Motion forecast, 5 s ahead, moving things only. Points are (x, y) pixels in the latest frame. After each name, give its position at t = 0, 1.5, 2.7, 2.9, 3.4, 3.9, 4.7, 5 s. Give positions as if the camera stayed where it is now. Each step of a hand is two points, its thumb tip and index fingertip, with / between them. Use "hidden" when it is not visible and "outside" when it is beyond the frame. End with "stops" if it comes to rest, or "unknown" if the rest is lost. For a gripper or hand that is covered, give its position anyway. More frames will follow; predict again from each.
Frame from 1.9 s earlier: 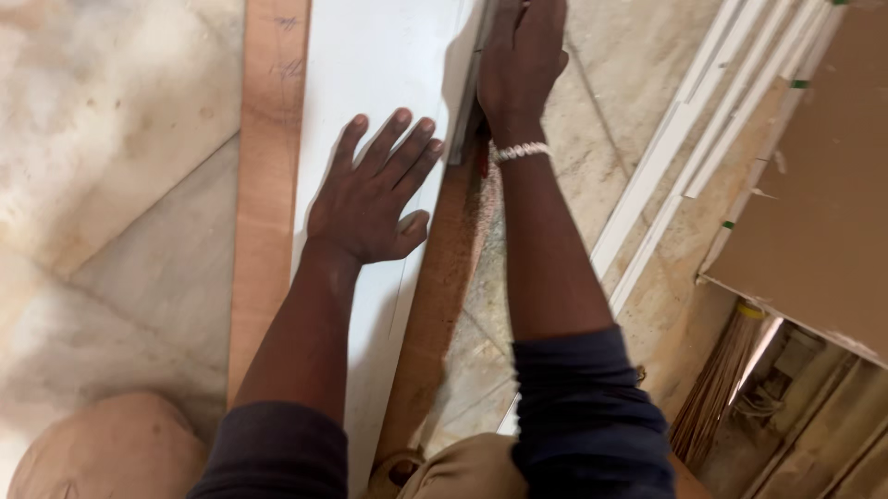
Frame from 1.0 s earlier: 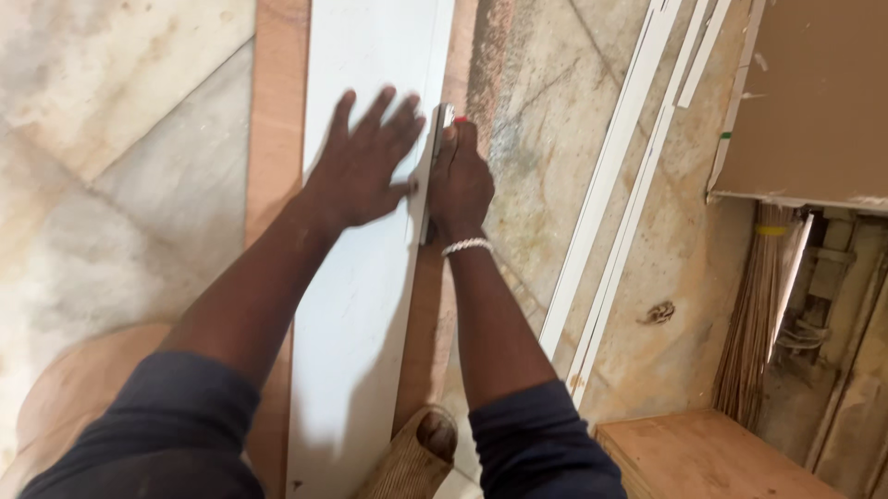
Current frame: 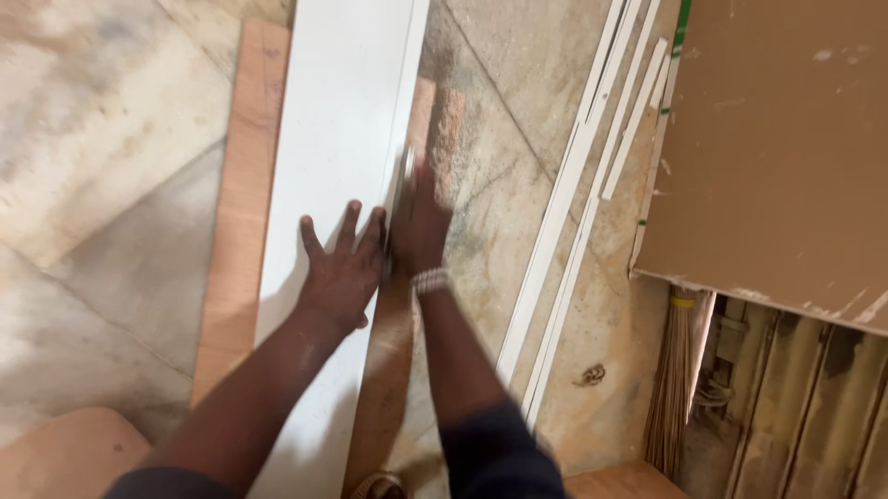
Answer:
metal hand plane with red knob: (400, 211) (415, 193) (399, 315) (390, 311) (382, 300) (395, 300) (418, 196) (413, 181)
long thin white edge-banding strip: (395, 152) (409, 132) (423, 131) (416, 130) (391, 193) (403, 161) (404, 194) (398, 164)
left hand: (358, 327)/(379, 242) (376, 291)/(385, 199) (375, 300)/(391, 210) (367, 301)/(387, 200) (353, 356)/(365, 272) (360, 353)/(361, 288) (394, 230)/(395, 178) (391, 226)/(391, 176)
right hand: (415, 184)/(413, 181) (428, 147)/(428, 144) (405, 282)/(398, 282) (399, 277)/(396, 271) (390, 271)/(394, 258) (393, 274)/(403, 245) (426, 163)/(422, 165) (418, 158)/(413, 167)

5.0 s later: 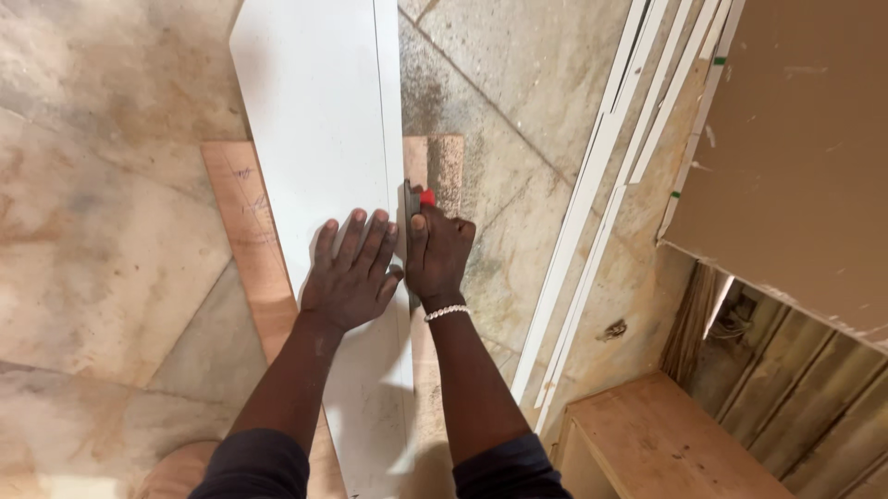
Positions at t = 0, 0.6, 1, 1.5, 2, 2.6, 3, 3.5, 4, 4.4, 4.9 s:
metal hand plane with red knob: (413, 241) (406, 242) (401, 290) (406, 375) (413, 281) (414, 232) (413, 299) (415, 187) (419, 353) (417, 232) (417, 276)
long thin white edge-banding strip: (397, 208) (389, 249) (385, 281) (392, 268) (394, 251) (397, 262) (400, 263) (401, 253) (406, 256) (399, 255) (402, 243)
left hand: (399, 276)/(391, 228) (389, 281)/(385, 229) (389, 336)/(380, 282) (389, 346)/(387, 275) (394, 338)/(391, 268) (390, 362)/(392, 301) (391, 342)/(389, 266) (395, 348)/(381, 284) (403, 339)/(399, 262) (393, 341)/(393, 262) (397, 318)/(397, 234)
right hand: (415, 223)/(412, 215) (411, 220)/(411, 205) (407, 270)/(409, 245) (407, 363)/(408, 341) (408, 263)/(422, 229) (417, 204)/(423, 173) (420, 275)/(417, 255) (421, 167)/(431, 136) (414, 335)/(423, 301) (419, 203)/(428, 169) (423, 253)/(419, 235)

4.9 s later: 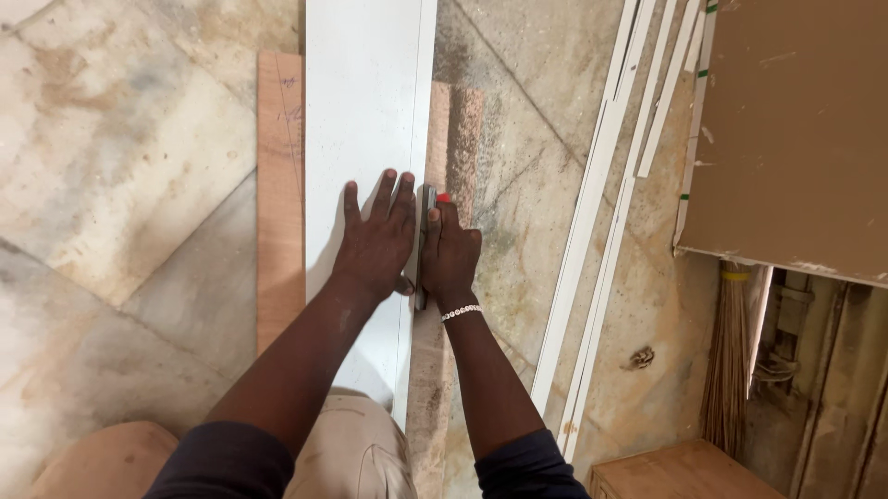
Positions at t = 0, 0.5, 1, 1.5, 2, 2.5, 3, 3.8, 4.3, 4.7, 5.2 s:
metal hand plane with red knob: (426, 247) (428, 138) (425, 302) (421, 215) (425, 315) (428, 206) (427, 172) (423, 231) (418, 325) (436, 180) (439, 179)
long thin white edge-banding strip: (413, 208) (411, 221) (416, 223) (404, 245) (417, 212) (415, 221) (415, 224) (401, 285) (412, 242) (417, 245) (421, 253)
left hand: (404, 292)/(409, 197) (404, 308)/(404, 217) (406, 302)/(405, 215) (400, 327)/(403, 250) (410, 293)/(416, 199) (409, 295)/(416, 196) (414, 314)/(419, 219) (399, 359)/(405, 273) (402, 307)/(407, 217) (400, 309)/(408, 209) (406, 305)/(415, 206)
right hand: (434, 215)/(430, 209) (436, 86)/(440, 76) (425, 278)/(440, 244) (426, 175)/(427, 167) (427, 291)/(423, 276) (434, 176)/(440, 156) (437, 134)/(433, 136) (429, 198)/(431, 185) (422, 292)/(422, 272) (441, 148)/(453, 127) (447, 142)/(451, 131)

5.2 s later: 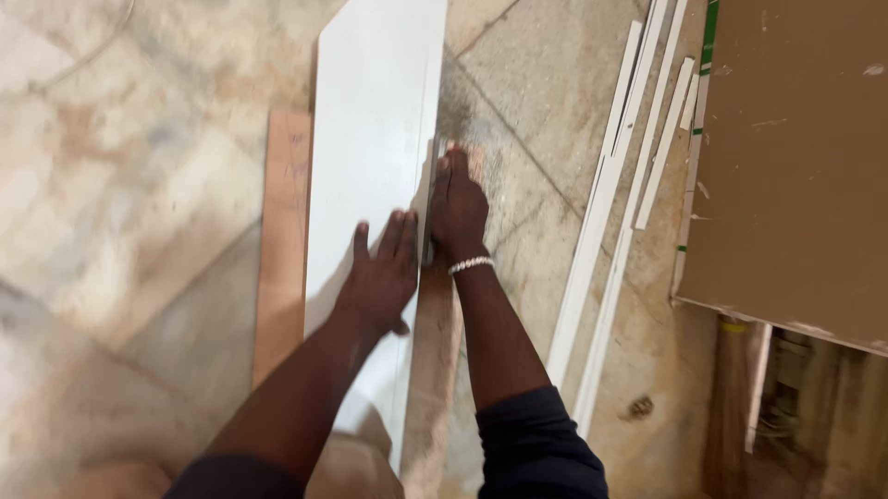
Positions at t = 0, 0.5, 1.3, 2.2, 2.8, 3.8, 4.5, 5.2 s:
metal hand plane with red knob: (436, 201) (425, 291) (417, 257) (414, 295) (424, 298) (467, 201) stops
long thin white edge-banding strip: (415, 277) (406, 312) (413, 297) (407, 302) (409, 324) outside outside (446, 84)
left hand: (399, 330)/(410, 229) (395, 337)/(402, 258) (405, 327)/(402, 241) (401, 339)/(404, 244) (391, 316)/(409, 249) outside outside (348, 422)/(350, 421)
right hand: (443, 166)/(448, 155) (429, 266)/(427, 256) (424, 232)/(438, 207) (435, 260)/(427, 263) (432, 283)/(445, 275) outside unknown

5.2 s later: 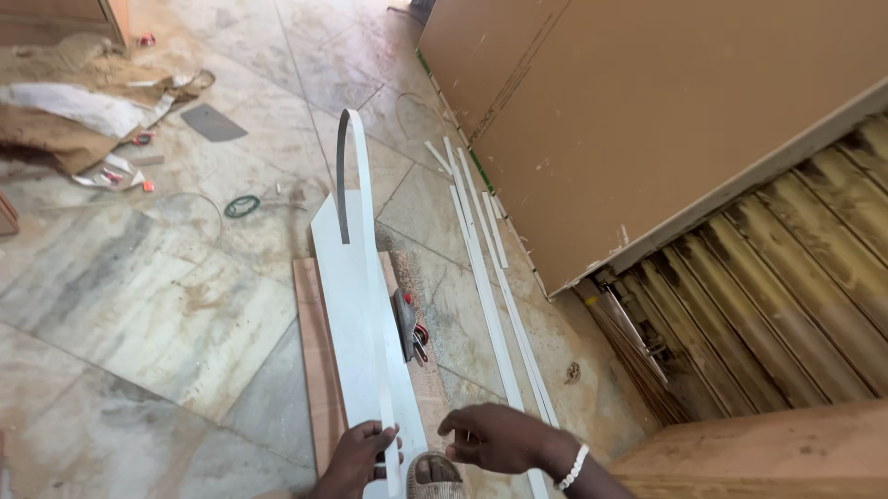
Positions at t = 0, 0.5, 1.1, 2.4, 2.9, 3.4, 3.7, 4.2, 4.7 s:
metal hand plane with red knob: (409, 326) (409, 326) (409, 326) (405, 379) (422, 391) (378, 318) (412, 371) (388, 347) (368, 308)
long thin white edge-banding strip: (370, 249) (365, 274) (356, 305) (370, 278) (378, 295) (370, 289) (376, 292) (373, 294) (369, 289)
left hand: (393, 434)/(394, 445) outside (401, 468)/(391, 468) (399, 378)/(378, 320) (402, 357)/(379, 303) (398, 355)/(377, 304) (402, 354)/(379, 301) (397, 357)/(378, 306) (394, 358)/(374, 304)
right hand: (454, 456)/(448, 442) (401, 476)/(403, 471) (416, 493)/(413, 475) (404, 329)/(406, 338) (409, 332)/(409, 353) (374, 265)/(372, 278) (400, 314)/(402, 332) (385, 302)/(389, 314) (366, 266)/(367, 275)

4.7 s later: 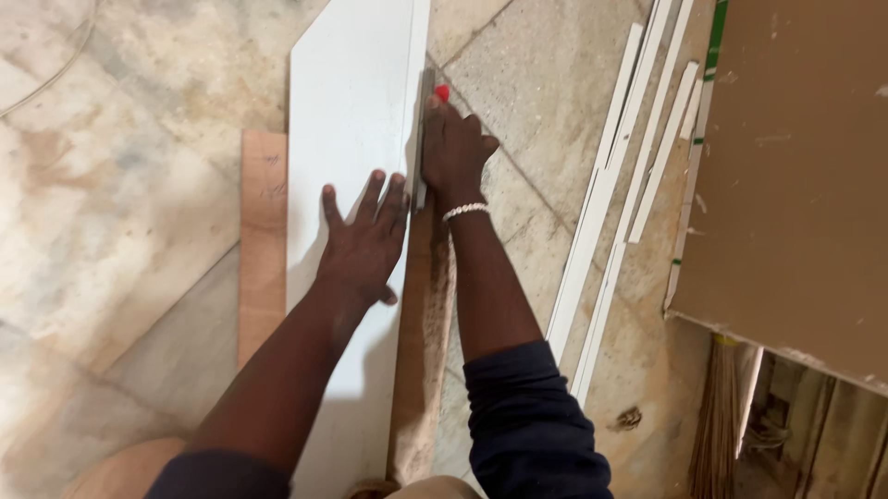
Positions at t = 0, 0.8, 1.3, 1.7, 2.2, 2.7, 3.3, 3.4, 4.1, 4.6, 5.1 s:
metal hand plane with red knob: (429, 139) (398, 336) (423, 202) (420, 298) (394, 321) (373, 392) (412, 248) (413, 249) (399, 361) (406, 373) (396, 421)
long thin white edge-banding strip: (409, 166) (394, 258) (406, 213) (421, 186) (392, 243) (374, 296) (390, 253) (392, 252) (395, 253) (396, 258) (407, 260)
left hand: (385, 304)/(404, 198) (370, 385)/(380, 300) (376, 384)/(386, 300) (383, 372)/(390, 300) (363, 379)/(381, 292) (341, 455)/(356, 377) (355, 422)/(371, 332) (358, 421)/(374, 328) (378, 377)/(385, 269) (381, 383)/(390, 273) (382, 371)/(399, 265)
right hand: (429, 115)/(430, 121) (403, 320)/(400, 329) (427, 194)/(427, 205) (424, 286)/(426, 271) (401, 293)/(402, 290) (376, 381)/(383, 372) (416, 242)/(419, 235) (417, 239)/(415, 235) (404, 337)/(412, 337) (417, 224)/(426, 221) (398, 387)/(396, 391)

